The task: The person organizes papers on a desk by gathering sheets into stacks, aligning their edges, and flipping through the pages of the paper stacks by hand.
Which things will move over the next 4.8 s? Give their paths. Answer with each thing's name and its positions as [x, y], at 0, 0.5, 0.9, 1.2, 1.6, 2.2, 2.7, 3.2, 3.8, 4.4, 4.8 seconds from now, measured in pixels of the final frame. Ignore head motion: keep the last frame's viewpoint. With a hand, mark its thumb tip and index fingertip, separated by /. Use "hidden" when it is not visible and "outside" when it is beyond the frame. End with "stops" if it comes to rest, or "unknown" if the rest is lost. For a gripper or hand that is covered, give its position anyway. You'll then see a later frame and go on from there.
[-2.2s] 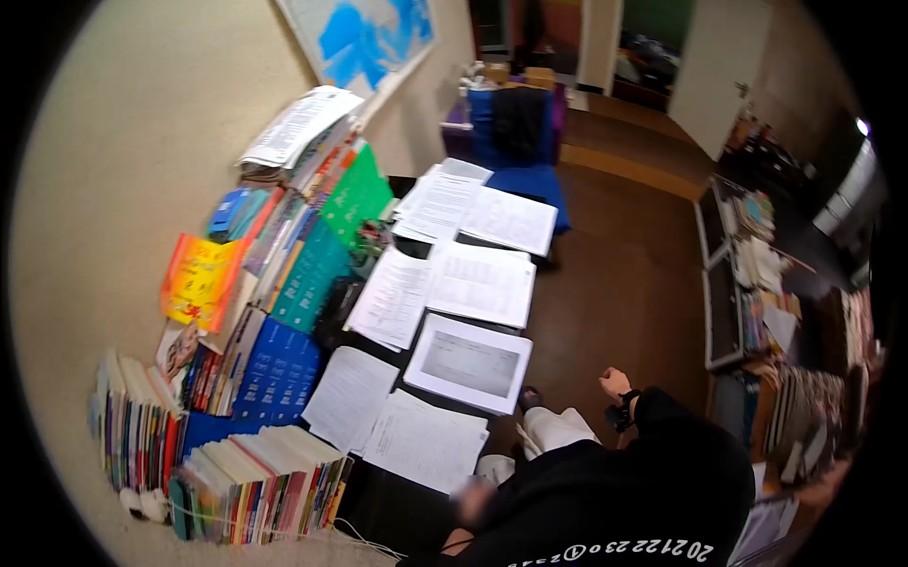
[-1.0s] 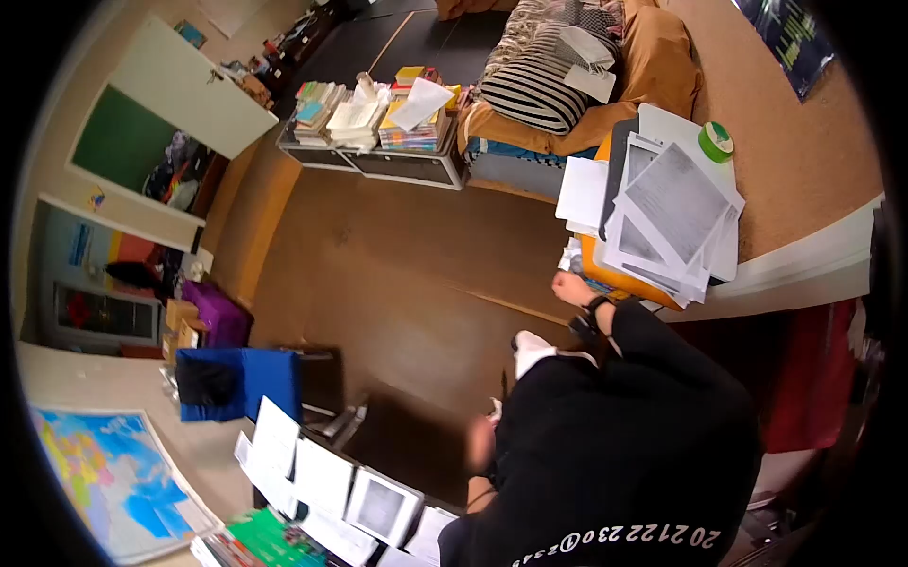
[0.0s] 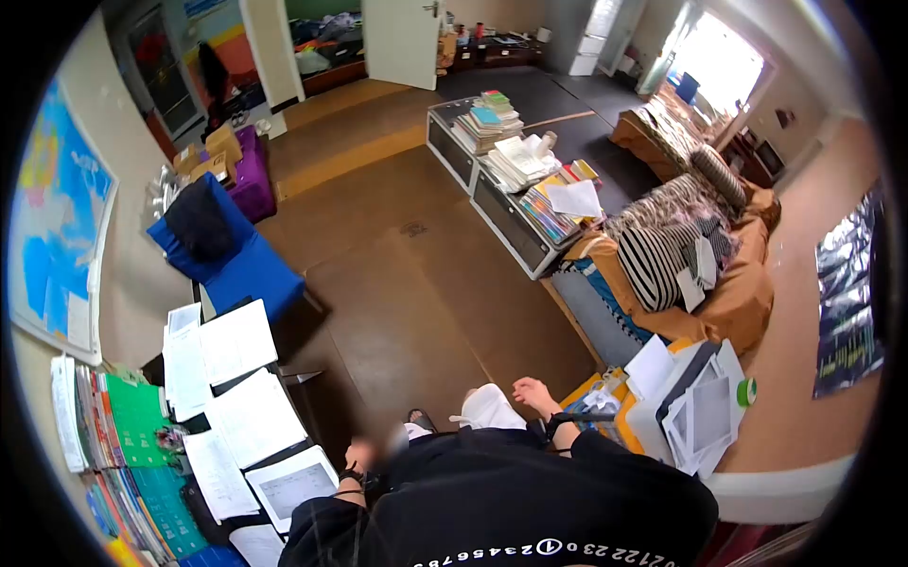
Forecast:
left hand: [376, 443]/[372, 444] [392, 449]/[393, 448] [403, 445]/[403, 447] [383, 458]/[381, 464] [246, 566]/outside [290, 442]/[265, 432] [421, 361]/[417, 339] [402, 414]/[404, 418] [371, 471]/[370, 474] [298, 454]/[298, 453] [293, 432]/[304, 455]
right hand: [517, 390]/[514, 387] [534, 372]/[538, 377] [443, 290]/[445, 294] [428, 267]/[428, 270] [525, 302]/[524, 307] [560, 380]/[559, 381] [559, 508]/[564, 508] [582, 409]/[581, 410] [542, 337]/[541, 340] [478, 342]/[481, 347] [382, 289]/[384, 292]

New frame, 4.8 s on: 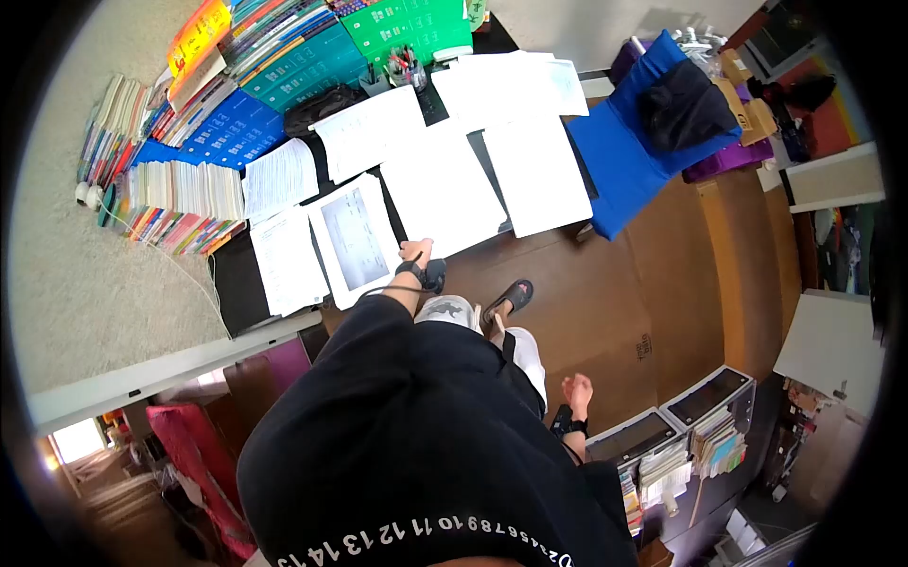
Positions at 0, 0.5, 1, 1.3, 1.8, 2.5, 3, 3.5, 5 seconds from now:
thick stack of white papers: [441, 189] [443, 192] [446, 191] [454, 221] [473, 156] [455, 180] [447, 187] [435, 171] [449, 173]
left hand: [429, 242]/[404, 247] [426, 226]/[424, 233] [436, 216]/[431, 214] [421, 244]/[424, 239] [411, 202]/[403, 190] [421, 203]/[400, 167] [408, 190]/[398, 176] [392, 174]/[368, 147] [414, 172]/[404, 154]
right hand: [578, 374]/[574, 374] [587, 328]/[585, 329] [557, 238]/[555, 240] [507, 214]/[514, 220] [485, 186]/[501, 165] [477, 200]/[479, 172] [468, 183]/[469, 165] [456, 180]/[468, 152] [470, 174]/[475, 144]

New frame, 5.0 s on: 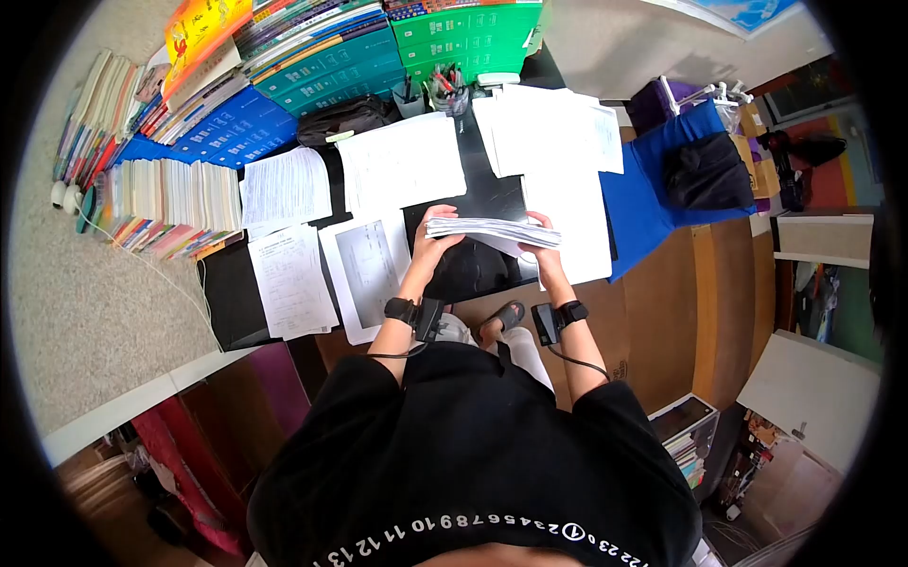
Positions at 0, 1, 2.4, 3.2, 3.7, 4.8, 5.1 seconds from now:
thick stack of white papers: [492, 234] [487, 234] [534, 290] [480, 253] [478, 251] [405, 297] [386, 290]
left hand: [464, 236]/[453, 211] [461, 237]/[457, 220] [466, 266]/[471, 246] [423, 245]/[425, 220] [429, 239]/[427, 225] [358, 301]/[368, 296] [337, 315]/[340, 304]
right hand: [520, 246]/[528, 212] [523, 241]/[527, 206] [578, 326]/[584, 315] [524, 276]/[529, 258] [535, 256]/[532, 251] [455, 286]/[455, 285] [454, 275]/[464, 265]

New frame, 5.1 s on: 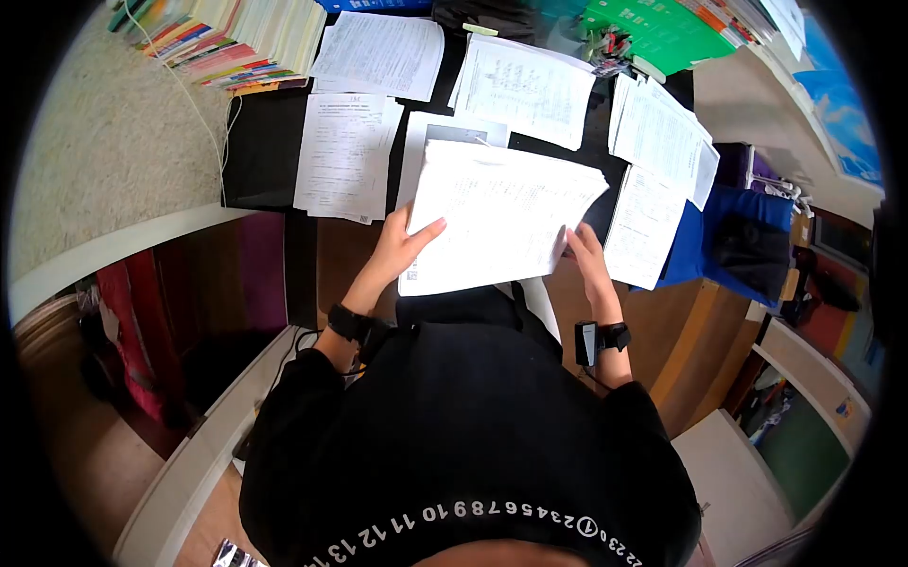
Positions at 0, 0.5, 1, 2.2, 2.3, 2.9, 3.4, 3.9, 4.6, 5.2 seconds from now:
thick stack of white papers: [497, 215] [560, 329] [557, 347] [471, 239] [467, 225] [455, 187] [454, 185] [451, 185] stops
left hand: [442, 222]/[441, 209] [545, 360]/[582, 363] [504, 404]/[540, 381] [427, 218]/[438, 210] [420, 208]/[432, 199] [422, 175]/[424, 173] [419, 178]/[412, 169] [419, 177]/[413, 166] [416, 178]/[400, 168] [421, 179]/[399, 166]
right hand: [567, 232]/[570, 225] [633, 323]/[608, 307] [593, 345]/[594, 321] [502, 246]/[522, 228] [498, 237]/[519, 219] [491, 184]/[511, 171] [489, 184]/[507, 169] [489, 183]/[503, 171] [487, 185]/[505, 176] [491, 184]/[509, 178]

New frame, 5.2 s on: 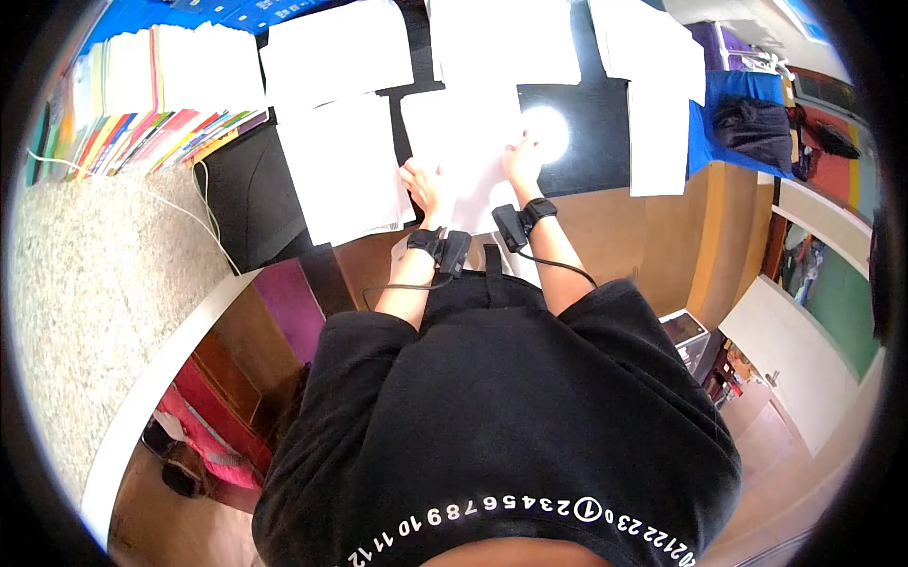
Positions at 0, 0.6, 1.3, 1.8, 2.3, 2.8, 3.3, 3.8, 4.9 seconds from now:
thick stack of white papers: [464, 159] [456, 161] [425, 158] stops
thin stack of printed sheets: [658, 139] [658, 139] [661, 142] [672, 171] [651, 148] [657, 155] [635, 161] [609, 172] [503, 158]
left hand: [440, 167]/[411, 161] [422, 154]/[406, 155] [599, 177]/[590, 165] [625, 155]/[616, 144] [618, 161]/[612, 144] [618, 166]/[618, 160] [603, 160]/[602, 146] [553, 179]/[543, 170] [450, 180]/[444, 170]
right hand: [509, 145]/[525, 133] [547, 139]/[541, 138] [661, 192]/[657, 186] [709, 214]/[703, 202] [677, 174]/[677, 158] [677, 173]/[682, 165] [664, 174]/[665, 168] [656, 174]/[652, 158] [539, 141]/[534, 141]

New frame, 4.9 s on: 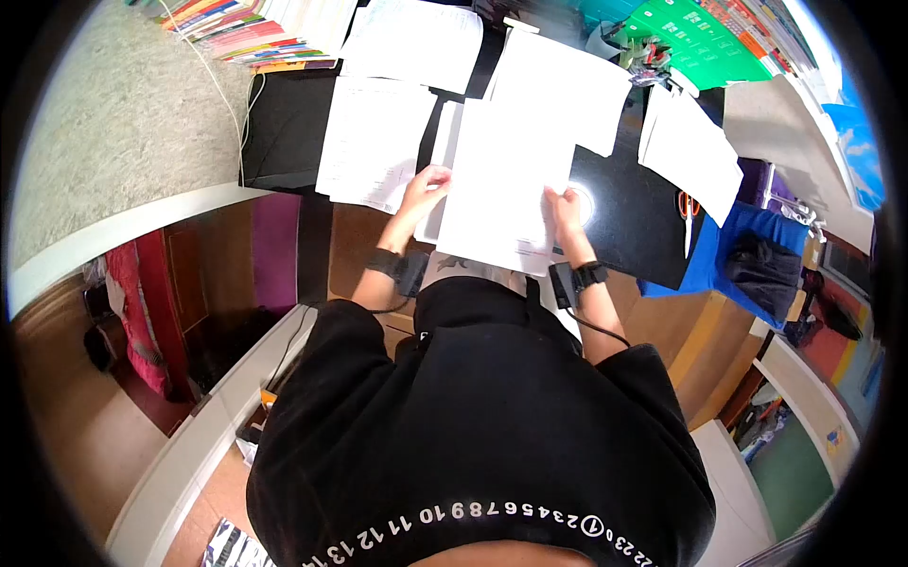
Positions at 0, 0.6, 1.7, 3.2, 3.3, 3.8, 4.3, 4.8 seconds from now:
thin stack of printed sheets: [505, 186] [484, 181] stops
stack of printed worksheets: [373, 143] [373, 143] [373, 143] [386, 141] [411, 142] [647, 229] [662, 244] [666, 238]
left hand: [451, 183]/[451, 174] [441, 179]/[429, 168] [439, 183]/[424, 167] [351, 159]/[350, 145] [381, 176]/[384, 162] [603, 234]/[602, 227] [638, 226]/[641, 223] [641, 232]/[646, 197]
right hand: [546, 186]/[541, 185] [514, 187]/[513, 183] [504, 220]/[517, 207] [590, 230]/[587, 219] [591, 215]/[587, 199] [667, 246]/[671, 235] [676, 244]/[673, 229] [679, 243]/[677, 230]

